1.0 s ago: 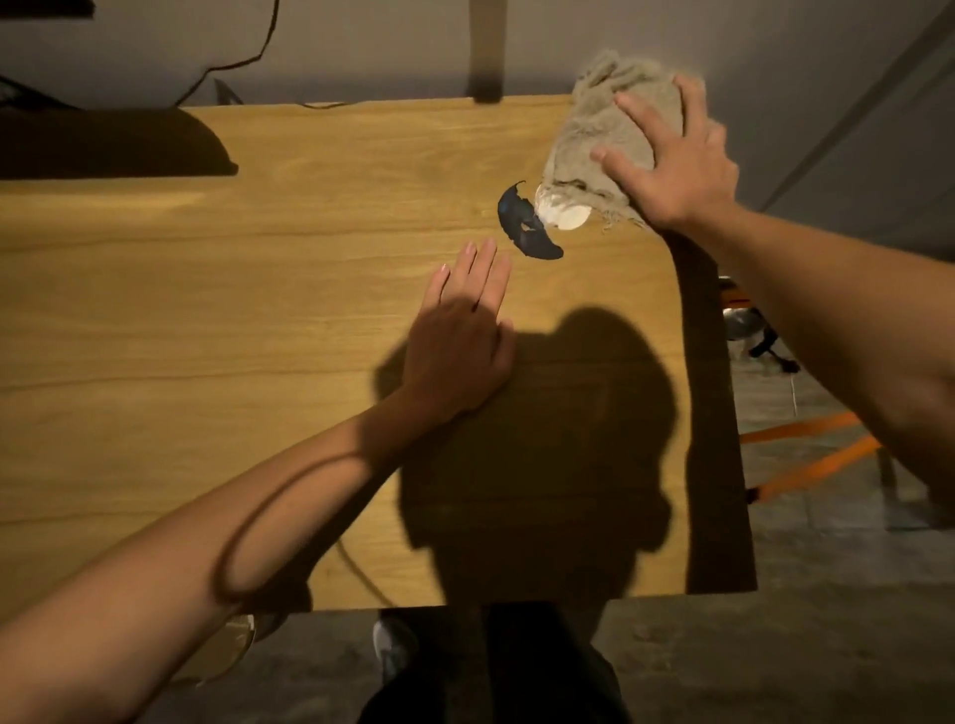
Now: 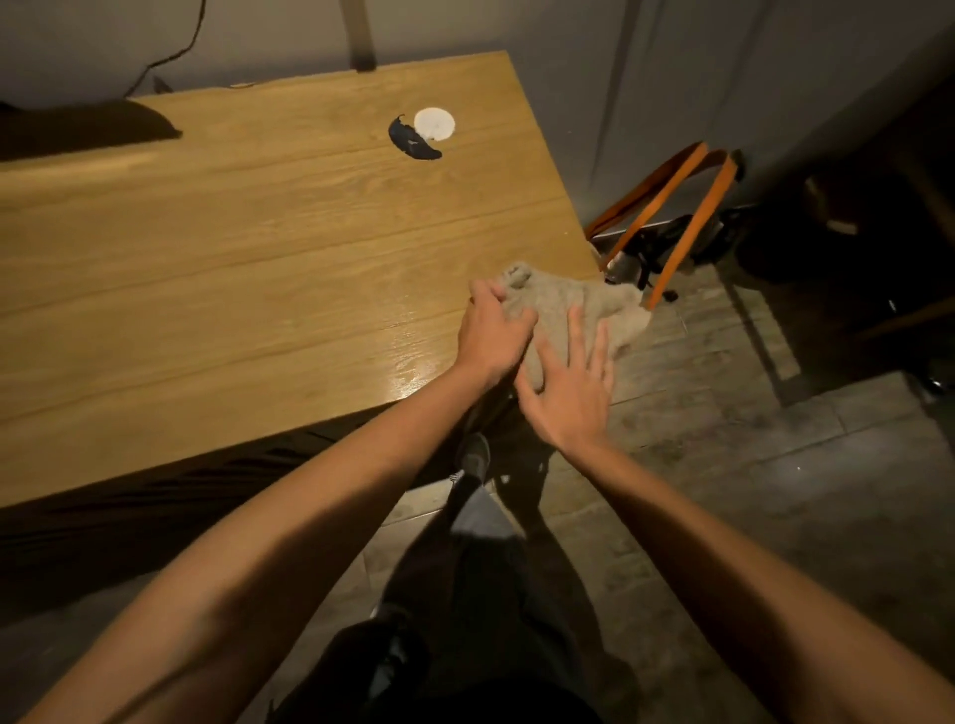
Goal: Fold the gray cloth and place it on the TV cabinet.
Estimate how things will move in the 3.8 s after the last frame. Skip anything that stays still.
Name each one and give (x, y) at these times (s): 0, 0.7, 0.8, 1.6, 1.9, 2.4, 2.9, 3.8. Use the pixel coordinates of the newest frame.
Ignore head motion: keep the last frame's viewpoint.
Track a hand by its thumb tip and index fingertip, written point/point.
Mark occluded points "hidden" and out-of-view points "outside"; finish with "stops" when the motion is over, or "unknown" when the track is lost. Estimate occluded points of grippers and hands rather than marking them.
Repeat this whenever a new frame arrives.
gray cloth: (567, 316) (327, 407) (267, 428) outside outside outside outside outside
left hand: (530, 309)/(502, 298) (299, 400)/(324, 389) (226, 415)/(254, 407) outside outside outside outside outside
right hand: (520, 369)/(537, 330) (376, 431)/(373, 348) (347, 438)/(351, 373) outside outside outside outside outside

